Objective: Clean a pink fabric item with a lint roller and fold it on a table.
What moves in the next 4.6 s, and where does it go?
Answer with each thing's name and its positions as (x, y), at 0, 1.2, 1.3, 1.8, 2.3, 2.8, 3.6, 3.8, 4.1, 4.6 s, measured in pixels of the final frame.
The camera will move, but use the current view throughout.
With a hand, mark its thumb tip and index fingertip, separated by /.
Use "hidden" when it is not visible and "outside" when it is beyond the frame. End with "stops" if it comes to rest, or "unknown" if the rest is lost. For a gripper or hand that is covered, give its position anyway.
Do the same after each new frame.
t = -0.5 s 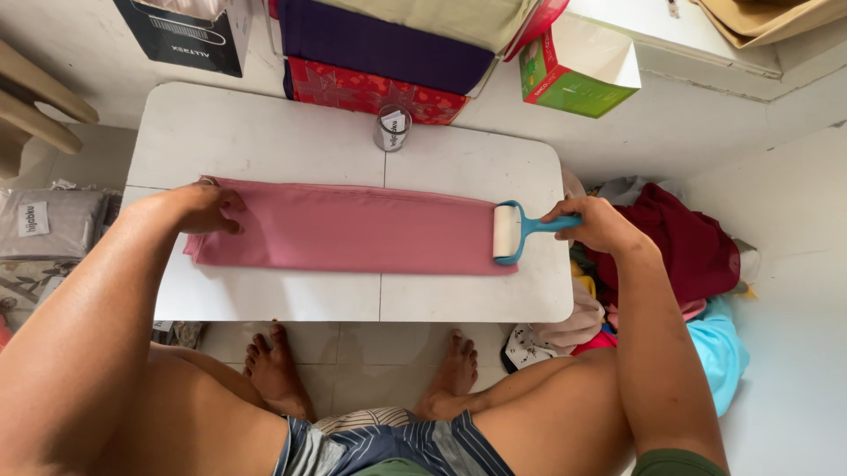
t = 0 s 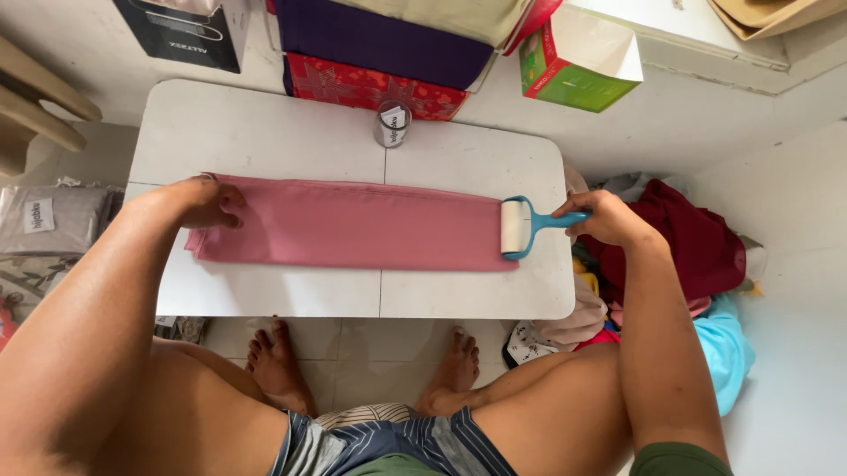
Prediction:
blue-handled lint roller: (531, 226) (531, 232) (516, 218) (442, 238) (507, 232) (363, 234) (216, 223) (205, 220) (249, 210) (321, 205)
left hand: (237, 225)/(241, 206) (234, 226)/(239, 210) (234, 226)/(240, 209) (236, 227)/(244, 209) (238, 218)/(238, 200) (259, 188)/(262, 170) (242, 165)/(238, 149) (241, 166)/(238, 150) (239, 164)/(235, 151) (248, 237)/(239, 207)
right hand: (569, 232)/(555, 219) (555, 240)/(545, 220) (544, 229)/(534, 208) (473, 245)/(459, 226) (538, 245)/(529, 224) (385, 237)/(374, 225) (238, 223)/(220, 209) (235, 221)/(219, 207) (277, 210)/(263, 196) (356, 208)/(336, 193)

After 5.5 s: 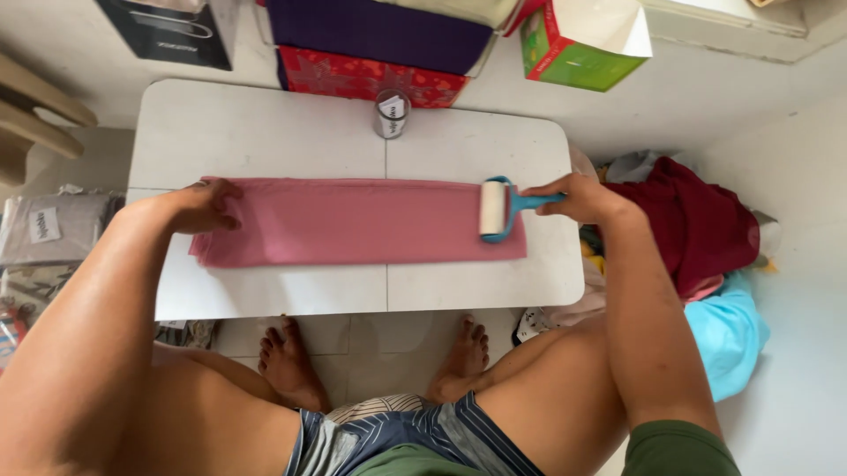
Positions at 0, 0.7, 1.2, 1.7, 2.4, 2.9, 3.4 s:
blue-handled lint roller: (508, 206) (544, 216) (407, 218) (521, 234) (405, 239) (208, 228) (253, 213)
left hand: (233, 228)/(236, 196) (236, 216)/(238, 195) (221, 246)/(230, 237) (214, 243)/(224, 237) (234, 194)/(233, 176) (249, 177)/(244, 157) (222, 167)/(220, 167)
right hand: (536, 212)/(519, 191) (573, 223)/(556, 207) (441, 232)/(430, 207) (549, 242)/(531, 222) (434, 246)/(419, 230) (230, 237)/(217, 221) (272, 214)/(258, 199)

